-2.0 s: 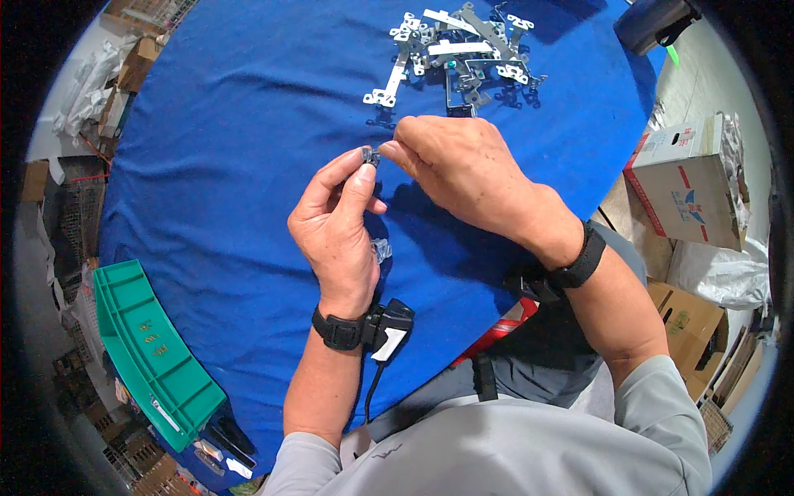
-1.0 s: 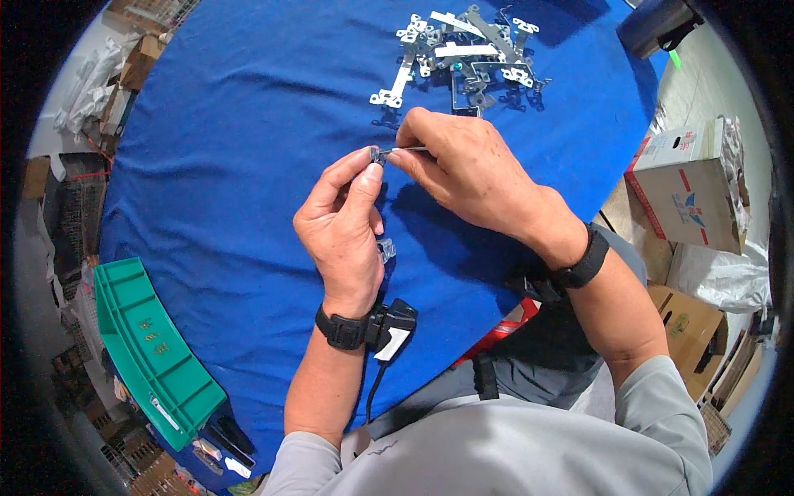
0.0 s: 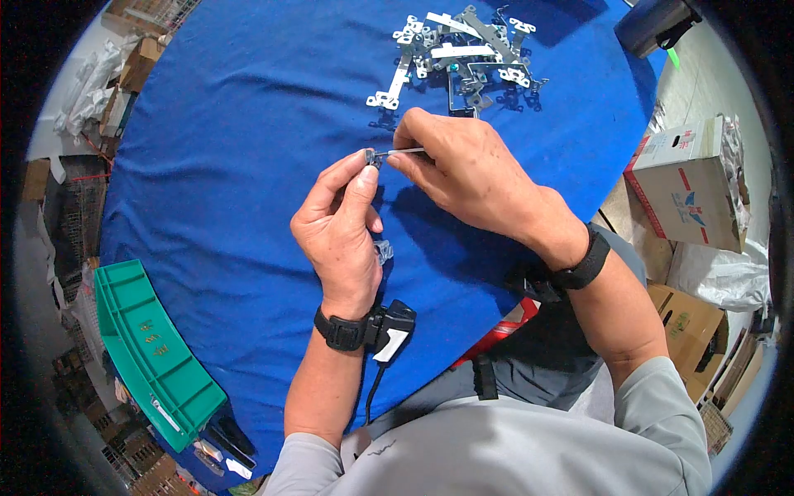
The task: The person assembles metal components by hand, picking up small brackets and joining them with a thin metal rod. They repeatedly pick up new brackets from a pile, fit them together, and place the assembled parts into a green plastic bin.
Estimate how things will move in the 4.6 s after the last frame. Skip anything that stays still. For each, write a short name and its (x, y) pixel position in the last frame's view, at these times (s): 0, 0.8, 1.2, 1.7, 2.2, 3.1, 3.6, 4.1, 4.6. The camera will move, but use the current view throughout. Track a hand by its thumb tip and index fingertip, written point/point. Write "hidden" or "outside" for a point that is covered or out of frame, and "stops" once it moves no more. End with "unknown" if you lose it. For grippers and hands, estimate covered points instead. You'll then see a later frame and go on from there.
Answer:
right hand: (392, 153)/(421, 150) (402, 162)/(416, 147) (401, 162)/(419, 148) (395, 159)/(407, 147) stops

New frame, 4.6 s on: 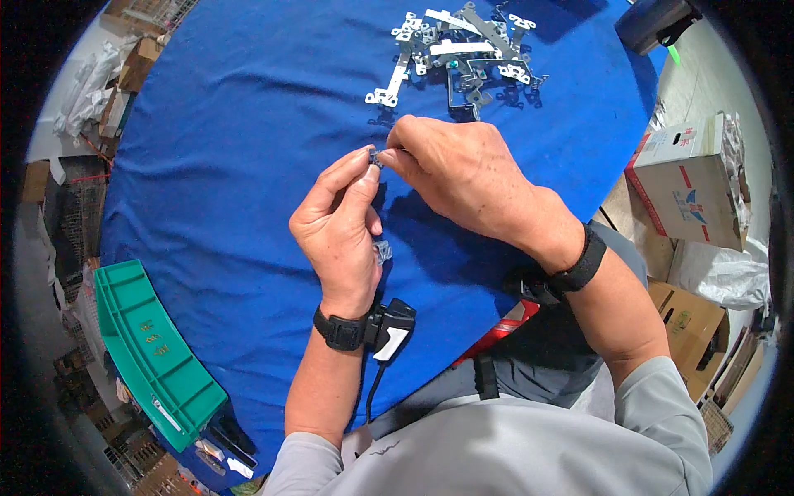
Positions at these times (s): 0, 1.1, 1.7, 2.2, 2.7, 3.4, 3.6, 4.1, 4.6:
silver metal bracket: (373, 212) (375, 212) (374, 211) (374, 211) (372, 212) (354, 161) (346, 159) (350, 210) (361, 221)
thin metal rod: (388, 150) (394, 151) (399, 150) (397, 151) (394, 143) (405, 113) (396, 123) (391, 137) (379, 146)
left hand: (370, 169)/(363, 150) (370, 172)/(367, 153) (370, 169)/(364, 151) (367, 171)/(362, 151) (365, 170)/(360, 150) (283, 173)/(319, 128) (304, 172)/(305, 133) (314, 169)/(325, 144) (350, 168)/(349, 146)
right hand: (398, 161)/(407, 147) (386, 157)/(415, 152) (386, 159)/(410, 149) (394, 162)/(416, 152) (396, 155)/(413, 144) (407, 124)/(417, 109) (403, 133)/(413, 121) (406, 146)/(418, 137) (398, 154)/(410, 143)

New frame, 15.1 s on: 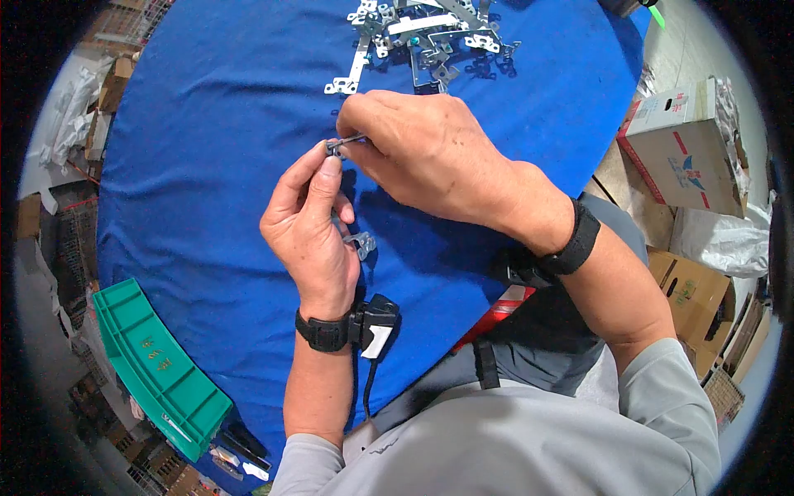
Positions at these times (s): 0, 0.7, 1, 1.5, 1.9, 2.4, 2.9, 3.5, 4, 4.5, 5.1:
right hand: (354, 144)/(362, 132) (354, 147)/(367, 135) (353, 149)/(368, 136) (350, 149)/(365, 136) (352, 148)/(366, 135) (351, 148)/(366, 135) (347, 149)/(369, 137) (348, 146)/(370, 135) (357, 150)/(373, 140) (368, 140)/(382, 129) (334, 96)/(349, 89)

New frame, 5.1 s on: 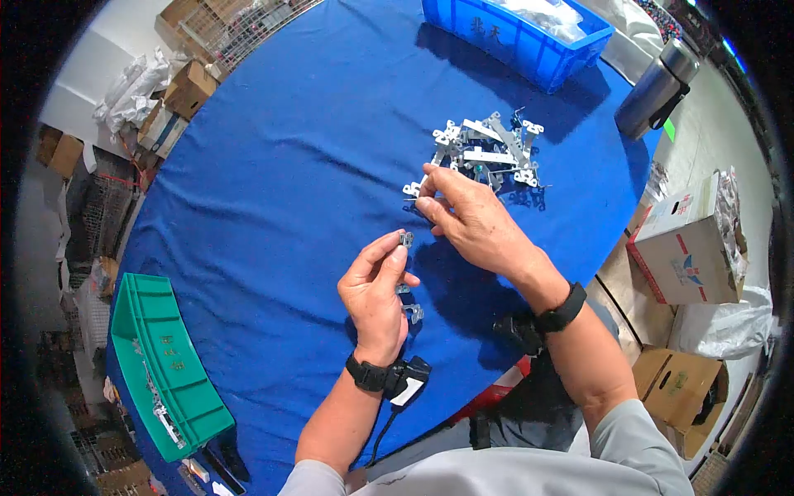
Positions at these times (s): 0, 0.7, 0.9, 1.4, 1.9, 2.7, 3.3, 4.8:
silver metal bracket: (406, 280) (400, 285) (346, 299) (204, 331) (201, 348) stops
thin metal rod: hidden hidden hidden hidden hidden hidden (395, 275) (425, 236)
silver metal bracket: (432, 169) (422, 184) (423, 193) (422, 202) (413, 210) (371, 242) (374, 261) (403, 277)
left hand: (399, 249)/(397, 233) (393, 247)/(389, 231) (342, 259)/(340, 242) (198, 335)/(197, 317) (233, 302)/(234, 284) (349, 219)/(355, 199) (362, 225)/(368, 209) (402, 247)/(398, 231)
right hand: (423, 202)/(433, 198) (437, 199)/(445, 205) (440, 205)/(444, 212) (440, 219)/(446, 225) (432, 231)/(436, 232) (399, 272)/(385, 273) (409, 271)/(407, 276) (437, 240)/(446, 236)

